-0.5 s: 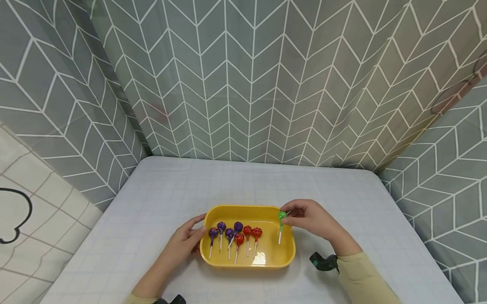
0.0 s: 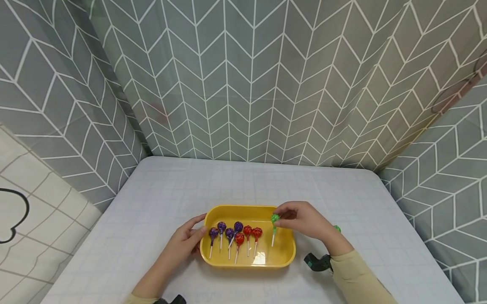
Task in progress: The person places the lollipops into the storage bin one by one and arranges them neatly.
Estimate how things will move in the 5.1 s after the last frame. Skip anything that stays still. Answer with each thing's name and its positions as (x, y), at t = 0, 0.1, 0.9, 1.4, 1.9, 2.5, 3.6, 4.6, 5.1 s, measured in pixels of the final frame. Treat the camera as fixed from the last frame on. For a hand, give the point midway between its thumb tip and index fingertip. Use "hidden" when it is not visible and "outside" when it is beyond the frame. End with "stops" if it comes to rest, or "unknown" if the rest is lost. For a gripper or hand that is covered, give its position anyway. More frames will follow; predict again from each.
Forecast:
green lollipop: (275, 222) (274, 223) (269, 226) (270, 228) (269, 229) (269, 225) (266, 231) stops
right hand: (273, 223) (272, 223) (267, 227) (267, 230) (266, 231) (266, 225) (263, 234) stops

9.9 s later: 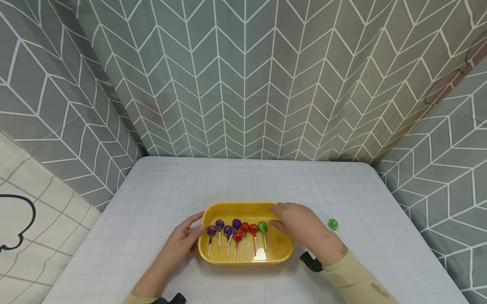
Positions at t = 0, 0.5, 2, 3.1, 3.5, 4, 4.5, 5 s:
green lollipop: (333, 226) (333, 226) hidden (334, 228) (333, 229) (328, 221) (323, 218) (319, 215)
right hand: (269, 221) (280, 217) (319, 214) (331, 226) (332, 228) (327, 218) (322, 215) (318, 214)

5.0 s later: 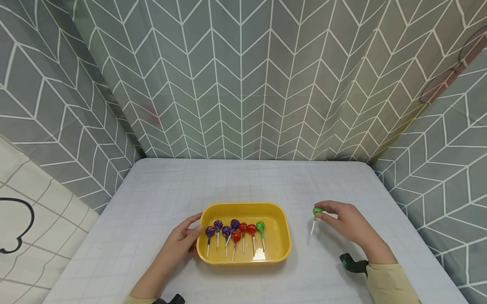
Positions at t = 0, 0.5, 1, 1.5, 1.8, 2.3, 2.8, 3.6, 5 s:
green lollipop: (317, 215) (307, 211) (298, 211) (288, 210) (281, 213) (279, 215) (280, 218) (277, 224) (271, 229)
right hand: (316, 213) (307, 211) (297, 211) (287, 210) (280, 213) (278, 215) (279, 218) (275, 225) (269, 230)

